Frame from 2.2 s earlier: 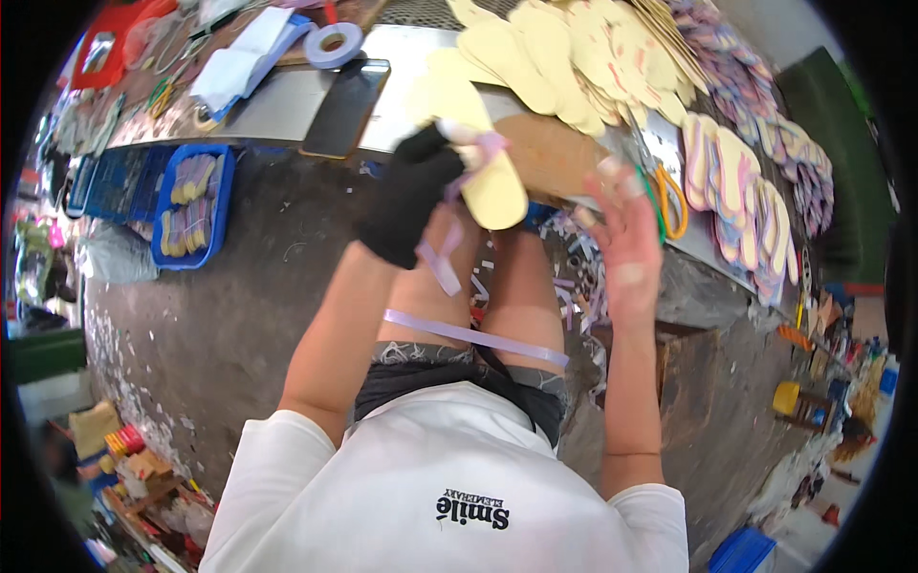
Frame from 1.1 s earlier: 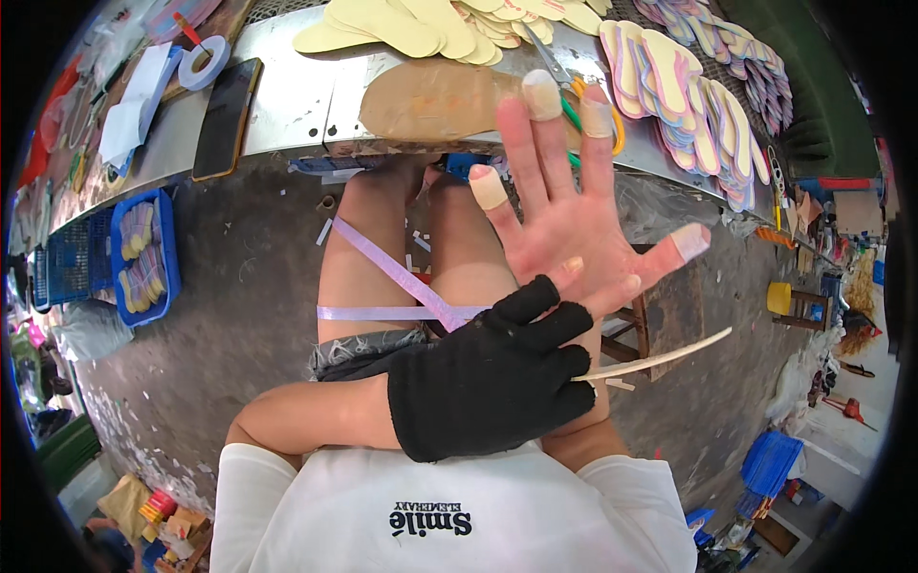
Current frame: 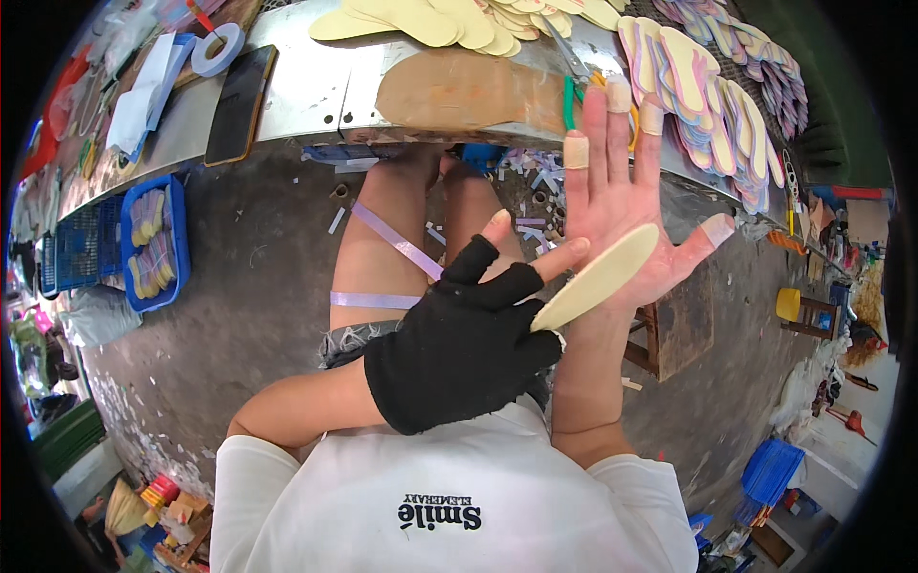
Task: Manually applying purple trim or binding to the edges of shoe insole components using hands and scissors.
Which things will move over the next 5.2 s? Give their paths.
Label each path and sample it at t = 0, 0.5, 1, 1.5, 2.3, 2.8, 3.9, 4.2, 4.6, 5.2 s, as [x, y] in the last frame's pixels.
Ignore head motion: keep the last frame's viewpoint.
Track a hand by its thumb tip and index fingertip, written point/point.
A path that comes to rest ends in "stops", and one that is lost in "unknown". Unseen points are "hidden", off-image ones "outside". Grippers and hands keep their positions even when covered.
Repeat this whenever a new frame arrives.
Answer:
pale yellow insole: [588, 284] [402, 233] [387, 221] [418, 240] [416, 214] [384, 133] [393, 134] [407, 139] [408, 152] [368, 161]
purple binding strip: [399, 244] [372, 264] [369, 293] [402, 279] [412, 239] [495, 210] [559, 201] [508, 157] [477, 161] [451, 156]
left hand: [537, 347]/[531, 340] [399, 275]/[404, 274] [370, 197]/[390, 185] [367, 288]/[439, 215] [408, 232]/[426, 217] [436, 183]/[438, 160] [388, 128]/[385, 99] [410, 146]/[409, 119] [421, 167]/[404, 124] [378, 122]/[401, 96]

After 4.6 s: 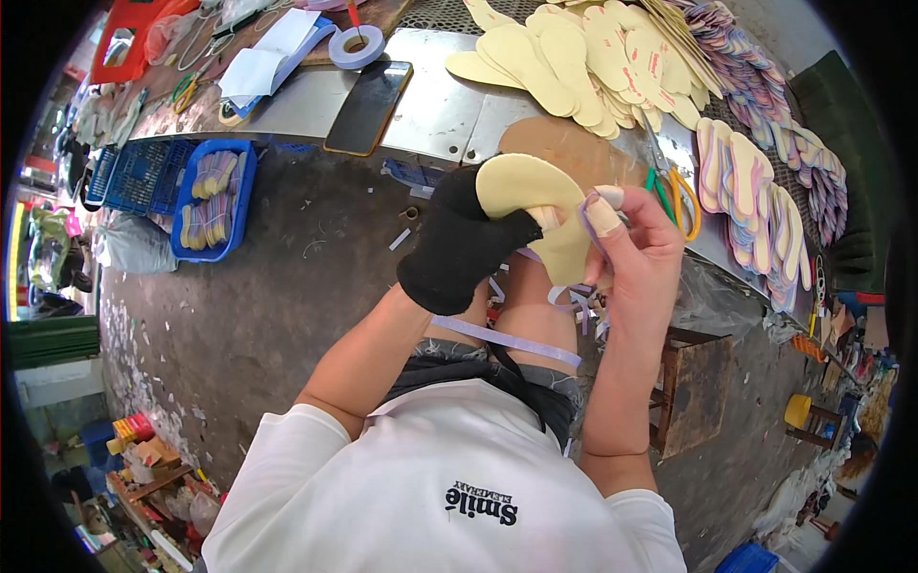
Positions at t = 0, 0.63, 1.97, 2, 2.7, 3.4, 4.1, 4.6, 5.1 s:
pale yellow insole: [545, 208] [517, 205] [453, 158] [455, 157] [510, 172] [511, 179] [543, 284] [517, 273] [528, 249]
purple binding strip: [591, 229] [574, 220] [524, 234] [526, 233] [540, 229] [558, 212] [610, 264] [577, 249] [558, 227]
left hand: [553, 222]/[546, 185] [539, 181]/[551, 164] [510, 152]/[522, 142] [521, 157]/[525, 143] [534, 187]/[532, 180] [463, 141]/[445, 108] [532, 299]/[550, 271] [537, 226]/[553, 202] [565, 211]/[565, 186]
right hand: [591, 208]/[594, 198] [584, 210]/[581, 206] [542, 257]/[540, 254] [539, 259]/[537, 258] [537, 250]/[538, 253] [560, 278]/[563, 259] [673, 257]/[671, 242] [593, 281]/[600, 271] [547, 252]/[554, 254]

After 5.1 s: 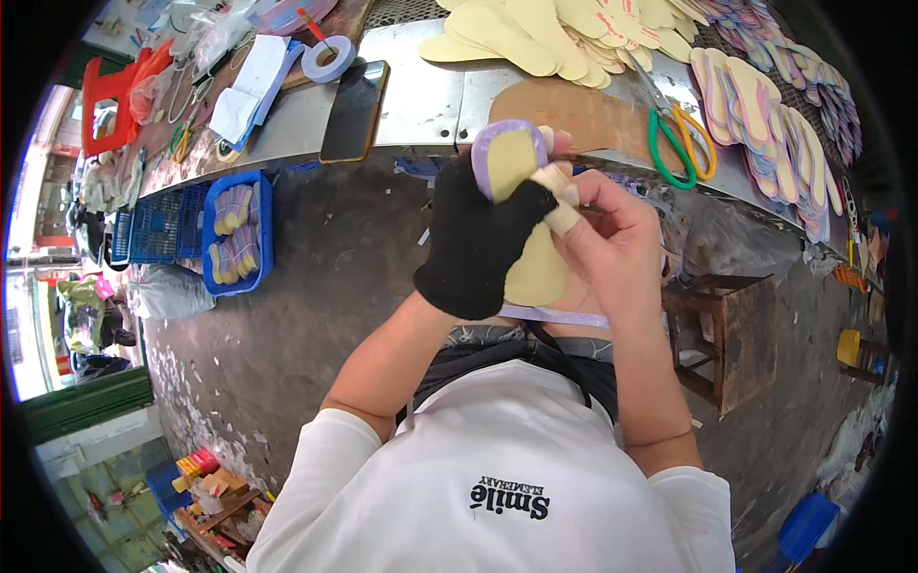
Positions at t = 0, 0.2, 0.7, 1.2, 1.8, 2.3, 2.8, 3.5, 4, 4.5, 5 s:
pale yellow insole: [524, 215] [515, 202] [475, 179] [489, 208] [462, 201] [484, 223] [458, 218] [486, 194] [494, 168] [543, 241] [553, 254]
green and orange scissors: [671, 123] [671, 123] [671, 123] [671, 123] [677, 141] [581, 151] [559, 271] [681, 149] [659, 123] stops
purple binding strip: [552, 186] [537, 201] [542, 204] [533, 259] [530, 216] [537, 224] [486, 186] [514, 170] hidden hidden hidden
left hand: [552, 168]/[549, 141] [544, 146]/[536, 136] [488, 163]/[516, 159] [510, 207]/[512, 200] [460, 162]/[476, 170] [487, 169]/[525, 185] [446, 153]/[470, 173] [482, 162]/[500, 166] [518, 158]/[525, 163] [569, 223]/[559, 198] [551, 208]/[553, 200]
right hand: [548, 215]/[556, 215] [545, 220]/[556, 224] [563, 192]/[559, 189] [544, 239]/[543, 237] [684, 172]/[691, 152] [564, 211]/[567, 172] [554, 316]/[587, 277] [670, 166]/[690, 167] [551, 211]/[576, 223] [578, 178]/[589, 197] [570, 184]/[587, 199]

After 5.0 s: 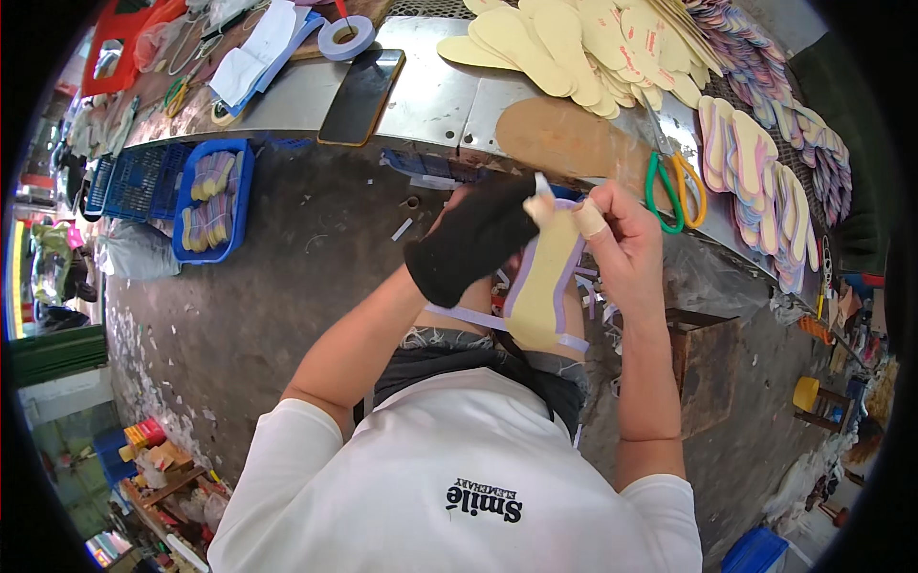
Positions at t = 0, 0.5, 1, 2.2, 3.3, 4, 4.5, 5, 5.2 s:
pale yellow insole: [545, 272] [560, 299] [531, 291] [498, 259] [520, 126] [545, 141] [808, 244] hidden hidden
purple binding strip: hidden hidden hidden hidden hidden hidden [546, 238] [525, 118] [498, 141]
left hand: [551, 228]/[552, 220] [557, 191]/[561, 207] [560, 205]/[557, 218] [548, 183]/[558, 222] [550, 184]/[553, 194] [562, 204]/[558, 220] [525, 222]/[539, 203] [515, 135]/[516, 120] [499, 111]/[498, 89]
right hand: [575, 208]/[587, 225] [554, 244]/[537, 250] [574, 208]/[575, 220] [593, 211]/[599, 193] [586, 232]/[577, 224] [603, 221]/[595, 206] [811, 249]/[816, 245] [591, 103]/[597, 87] [557, 88]/[559, 73]

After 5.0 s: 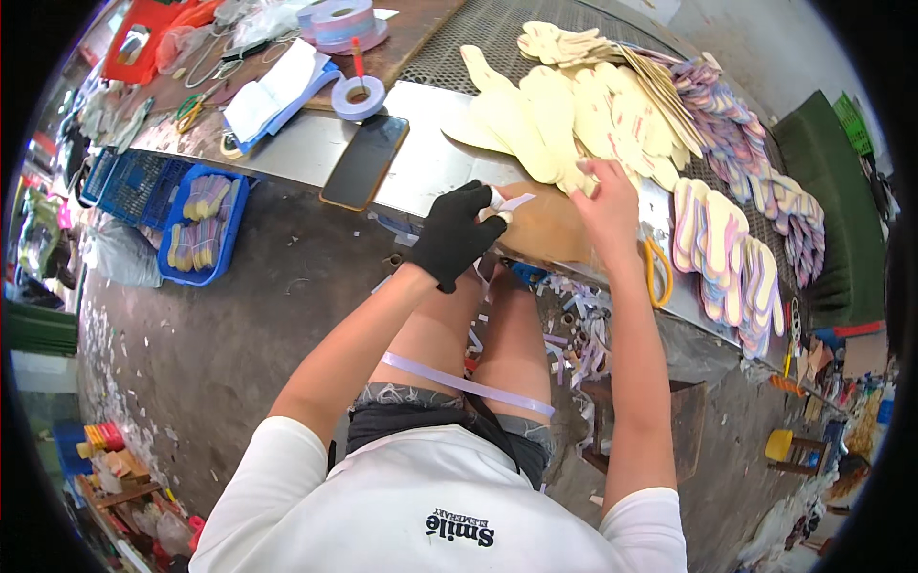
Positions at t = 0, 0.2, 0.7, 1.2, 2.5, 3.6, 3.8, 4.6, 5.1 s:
pale yellow insole: hidden [507, 125] [520, 138] [520, 138] [474, 213] [492, 268] [504, 279] [500, 297] [489, 287]
purple binding strip: [512, 205] [485, 223] [472, 236] [471, 234] [559, 334] [565, 356] [558, 296] [546, 337] [530, 277]
left hand: [502, 220]/[504, 205] [489, 194]/[491, 173] [493, 172]/[497, 145] [495, 165]/[501, 152] [493, 253]/[500, 251] [490, 257]/[491, 239] [500, 277]/[503, 257] [510, 287]/[513, 260] [510, 254]/[519, 232]
right hand: [574, 191]/[582, 176] [545, 174]/[548, 159] [567, 134]/[561, 133] [581, 89]/[576, 89] [581, 300]/[581, 297] [576, 311]/[574, 298] [566, 284]/[566, 270] [539, 281]/[547, 278] [536, 293]/[545, 288]

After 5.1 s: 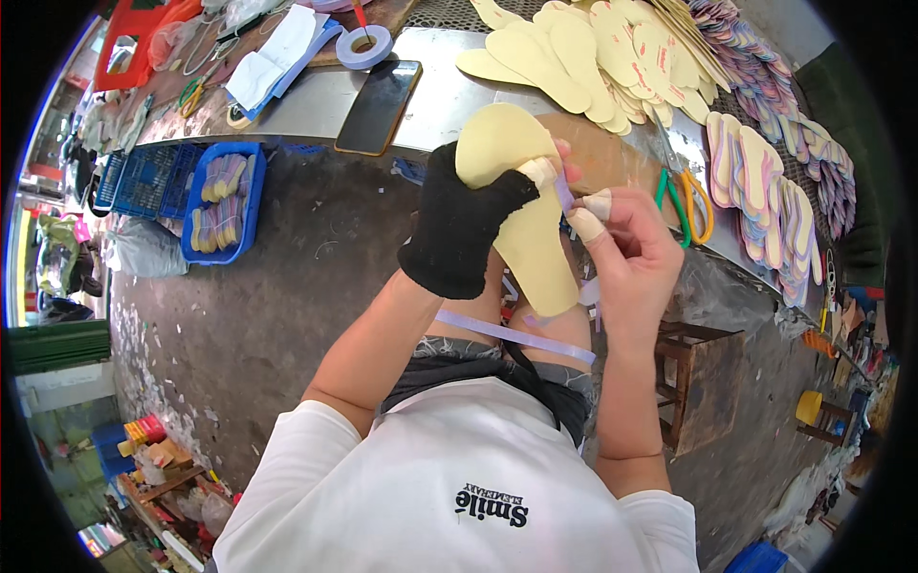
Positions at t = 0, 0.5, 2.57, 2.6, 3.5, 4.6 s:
pale yellow insole: [522, 208] [533, 189] [507, 226] [510, 241] [495, 296] [494, 241]
purple binding strip: [567, 201] [573, 186] [551, 231] [544, 237] [565, 270] [537, 235]
left hand: [542, 173]/[549, 151] [542, 162]/[550, 143] [480, 174]/[467, 137] [499, 200]/[489, 156] [521, 263]/[537, 232] [521, 214]/[537, 211]
right hand: [574, 220]/[583, 214] [563, 202]/[564, 200] [574, 248]/[576, 250] [568, 254]/[571, 252] [590, 291]/[598, 280] [534, 243]/[538, 237]

